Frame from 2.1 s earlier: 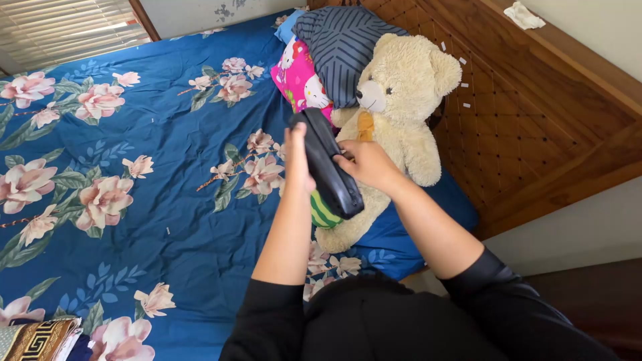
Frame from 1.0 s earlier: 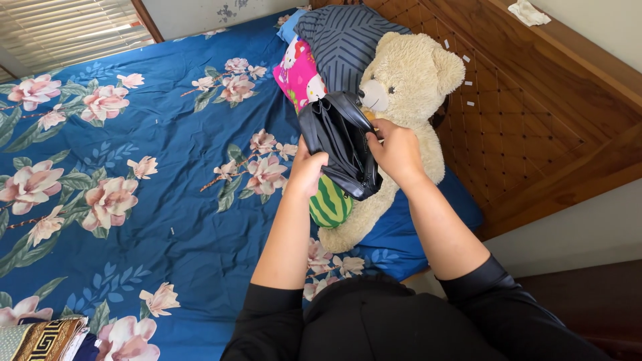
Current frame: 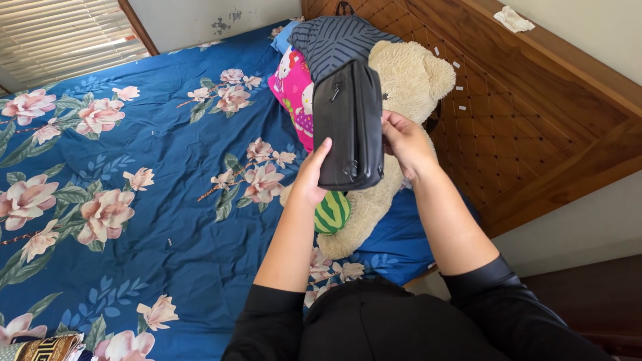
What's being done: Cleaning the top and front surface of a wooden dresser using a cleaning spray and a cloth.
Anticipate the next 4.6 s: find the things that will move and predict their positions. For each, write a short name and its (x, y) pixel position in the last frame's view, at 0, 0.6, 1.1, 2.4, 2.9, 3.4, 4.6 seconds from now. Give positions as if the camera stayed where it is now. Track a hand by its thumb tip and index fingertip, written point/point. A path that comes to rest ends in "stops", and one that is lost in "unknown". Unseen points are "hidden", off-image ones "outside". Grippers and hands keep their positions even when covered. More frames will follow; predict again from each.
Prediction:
black zippered pouch: (347, 125) (333, 141) (400, 166) outside outside outside outside
left hand: (326, 140)/(337, 141) (317, 150)/(331, 153) (379, 171)/(383, 173) outside/(523, 345) outside outside outside
right hand: (381, 118)/(369, 116) (371, 160)/(372, 155) (450, 165)/(453, 162) outside outside outside outside

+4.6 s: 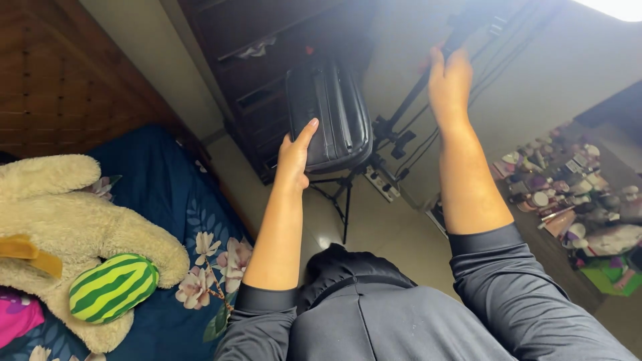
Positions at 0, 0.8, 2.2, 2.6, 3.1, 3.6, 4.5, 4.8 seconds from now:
black zippered pouch: (329, 116) (358, 113) (417, 106) (410, 105) (342, 80) outside outside outside
LED panel light on tripod stand: (456, 45) (509, 66) (569, 63) (563, 68) (563, 68) (563, 68) hidden hidden
left hand: (316, 121)/(294, 133) (344, 124)/(331, 125) (408, 111)/(370, 122) (398, 112)/(373, 117) (327, 94)/(323, 92) outside outside outside
right hand: (435, 49)/(438, 49) (473, 73)/(503, 65) (477, 92)/(521, 86) (459, 94)/(496, 97) (376, 72)/(378, 65) outside outside outside

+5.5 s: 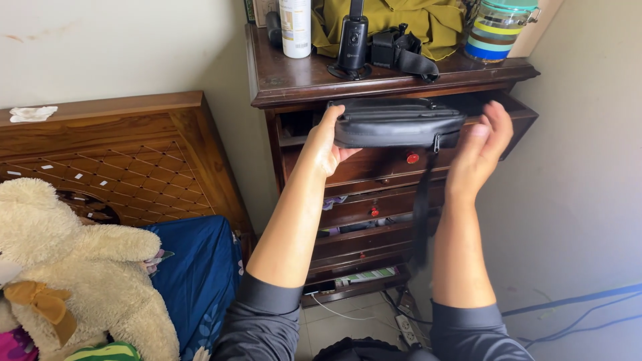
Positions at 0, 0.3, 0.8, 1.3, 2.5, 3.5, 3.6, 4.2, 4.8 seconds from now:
black zippered pouch: (398, 123) (370, 120) (358, 121) (367, 115) (367, 112) hidden hidden hidden hidden
wooden drawer with red knob and keyhole: (409, 152) (409, 152) (409, 152) (409, 152) (409, 152) (394, 132) stops
left hand: (341, 105)/(352, 116) (322, 109)/(334, 120) (342, 129)/(340, 117) (356, 123)/(349, 119) (372, 119)/(338, 123) (373, 122)/(344, 83) (371, 119)/(343, 81) (272, 129)/(252, 101) (48, 188)/(12, 175)
right hand: (475, 126)/(493, 105) (401, 137)/(400, 99) (370, 130)/(374, 111) (382, 122)/(387, 108) (393, 106)/(404, 98) (405, 91)/(415, 74) (404, 90)/(416, 72) (283, 126)/(285, 100) (44, 178)/(26, 147)

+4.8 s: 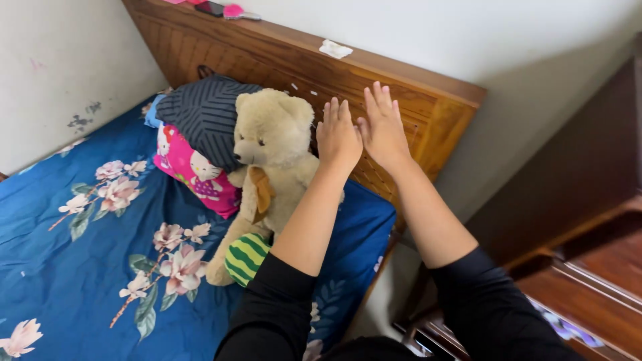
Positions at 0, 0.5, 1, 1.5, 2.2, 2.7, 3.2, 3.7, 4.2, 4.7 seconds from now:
small white cloth: (335, 49) (335, 49) (283, 54) (261, 51) (234, 48) (253, 52) (286, 62) (355, 75) (465, 106) (470, 119)
left hand: (355, 124)/(342, 100) (301, 89)/(290, 71) (289, 65)/(275, 54) (288, 52)/(265, 47) (261, 54)/(237, 52) (264, 61)/(253, 46) (312, 74)/(291, 57) (373, 97)/(359, 71) (438, 138)/(450, 95) (437, 133)/(443, 108)
right hand: (362, 117)/(370, 85) (310, 76)/(314, 56) (284, 70)/(279, 56) (264, 65)/(258, 55) (240, 62)/(232, 52) (255, 67)/(249, 57) (291, 73)/(285, 64) (358, 79)/(355, 75) (453, 115)/(462, 102) (476, 124)/(472, 115)

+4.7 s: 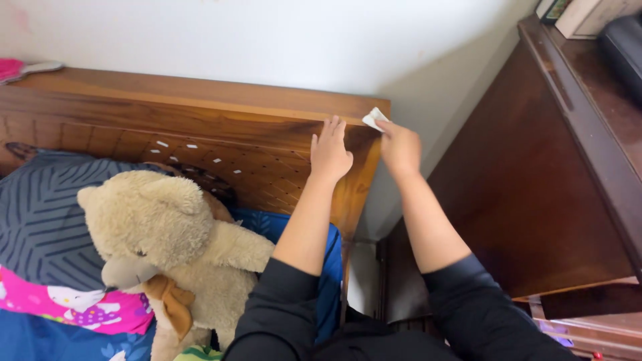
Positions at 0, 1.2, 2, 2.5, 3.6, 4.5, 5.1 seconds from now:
small white cloth: (376, 119) (619, 146) (552, 69) (544, 30) (523, 30) (581, 95) outside
left hand: (346, 152)/(341, 120) (475, 130)/(495, 122) (533, 67)/(544, 77) (497, 24)/(508, 49) (534, 1)/(537, 16) outside/(609, 116) outside
right hand: (385, 130)/(377, 120) outside (530, 97)/(544, 60) (525, 62)/(529, 63) (506, 65)/(496, 51) (561, 156)/(553, 140) outside

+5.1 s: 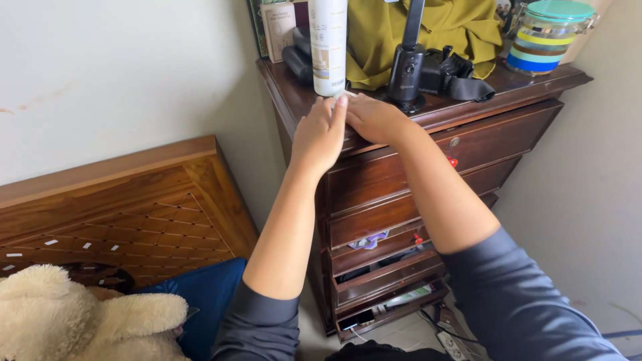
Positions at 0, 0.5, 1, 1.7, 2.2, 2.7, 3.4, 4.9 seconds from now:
small white cloth: (347, 94) (318, 106) (305, 104) (300, 98) (325, 105) (326, 108) (476, 77) (506, 56)
left hand: (342, 99)/(339, 100) (285, 95)/(286, 92) (278, 92)/(288, 92) (273, 78)/(281, 77) (297, 85)/(298, 80) (339, 97)/(325, 86) (466, 101)/(466, 81) (476, 94)/(453, 59)
right hand: (342, 110)/(334, 104) (323, 124)/(321, 110) (315, 112)/(310, 110) (304, 119)/(296, 100) (340, 123)/(332, 108) (337, 135)/(330, 115) (479, 95)/(480, 80) (510, 66)/(515, 57)

